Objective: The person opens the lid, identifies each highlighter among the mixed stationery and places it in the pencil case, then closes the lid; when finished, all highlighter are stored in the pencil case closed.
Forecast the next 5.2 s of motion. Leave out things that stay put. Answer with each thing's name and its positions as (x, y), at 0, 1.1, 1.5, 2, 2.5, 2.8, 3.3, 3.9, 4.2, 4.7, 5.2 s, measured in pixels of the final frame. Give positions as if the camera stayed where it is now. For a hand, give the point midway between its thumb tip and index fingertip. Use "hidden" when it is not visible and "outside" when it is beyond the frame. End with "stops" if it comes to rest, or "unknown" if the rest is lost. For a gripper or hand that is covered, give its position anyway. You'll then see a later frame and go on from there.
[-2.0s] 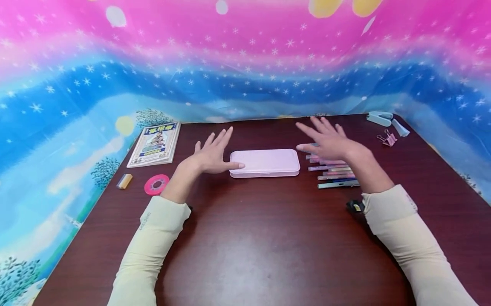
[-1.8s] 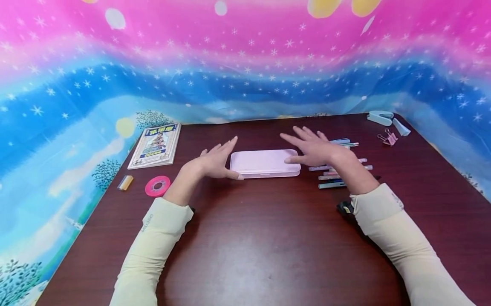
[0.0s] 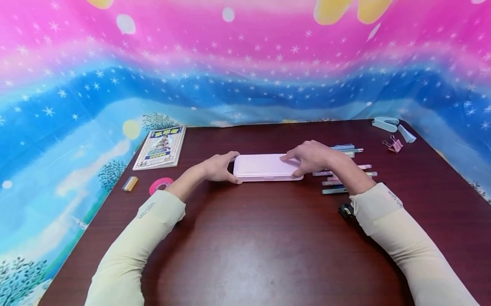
pastel orange highlighter: (342, 167) (342, 167) (342, 167) (342, 167) (342, 167) (342, 167) (342, 167) (342, 167) (343, 168) (338, 164) (323, 152)
right hand: (282, 168) (285, 136) (279, 131) (274, 141) (275, 139) (277, 131) (329, 144) (352, 167) (353, 168) (351, 164) (334, 152)

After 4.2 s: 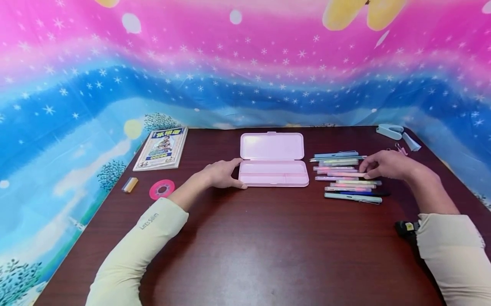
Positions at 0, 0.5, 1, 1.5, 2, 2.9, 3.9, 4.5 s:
pastel orange highlighter: (347, 174) (343, 170) (327, 157) (300, 156) (276, 165) (261, 171) stops
right hand: (357, 175) (356, 171) (339, 158) (309, 156) (284, 163) (269, 170) (341, 153) (350, 164)

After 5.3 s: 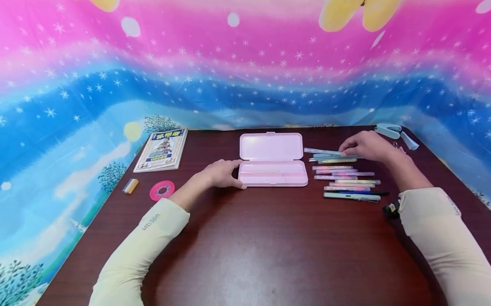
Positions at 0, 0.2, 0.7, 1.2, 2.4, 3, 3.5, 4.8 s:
pastel green highlighter: (324, 152) (310, 153) (277, 162) (264, 167) (261, 170) stops
pastel yellow highlighter: (338, 161) (338, 161) (338, 161) (338, 161) (338, 161) (338, 161) (337, 160) (310, 152)
right hand: (335, 153) (318, 153) (289, 160) (274, 165) (298, 153) (345, 150) (351, 158) (319, 152)

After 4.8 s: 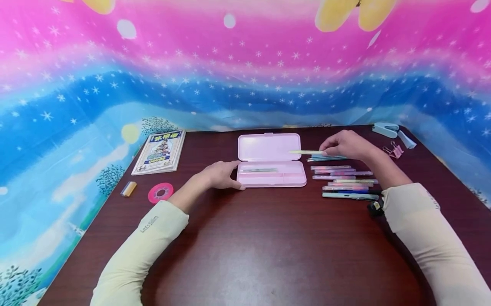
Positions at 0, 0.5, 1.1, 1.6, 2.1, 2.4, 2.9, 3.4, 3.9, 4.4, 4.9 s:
pastel yellow highlighter: (308, 152) (279, 158) (263, 165) (260, 168) stops
pastel pink highlighter: (331, 167) (331, 167) (331, 167) (331, 167) (331, 167) (331, 167) (331, 167) (331, 167) (329, 165) (311, 159) (273, 170)
right hand: (317, 152) (290, 156) (274, 164) (272, 166) (279, 160) (307, 153) (343, 157) (340, 164) (339, 163) (318, 160) (285, 168)

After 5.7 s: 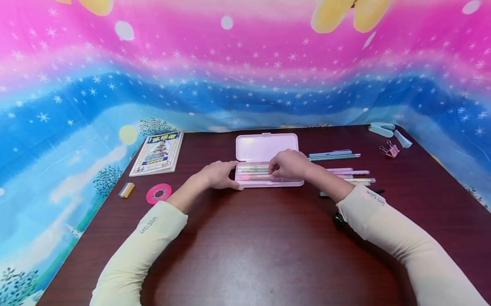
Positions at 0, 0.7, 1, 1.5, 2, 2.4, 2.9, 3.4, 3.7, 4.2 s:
pastel purple-pink highlighter: (333, 170) (333, 170) (333, 170) (332, 172) (323, 160) (299, 158) (268, 171) (258, 179) stops
right hand: (267, 176) (297, 161) (326, 161) (343, 168) (334, 161) (308, 160) (280, 170) (269, 177) (267, 178) (298, 161)

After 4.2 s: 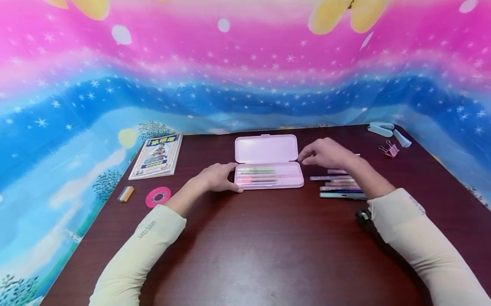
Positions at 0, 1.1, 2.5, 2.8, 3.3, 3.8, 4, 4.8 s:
pale pink highlighter: (348, 172) (341, 165) (261, 177) (258, 181) stops
right hand: (297, 162) (353, 165) (271, 176) (268, 178) (301, 166) (339, 174) (341, 175) (335, 171)

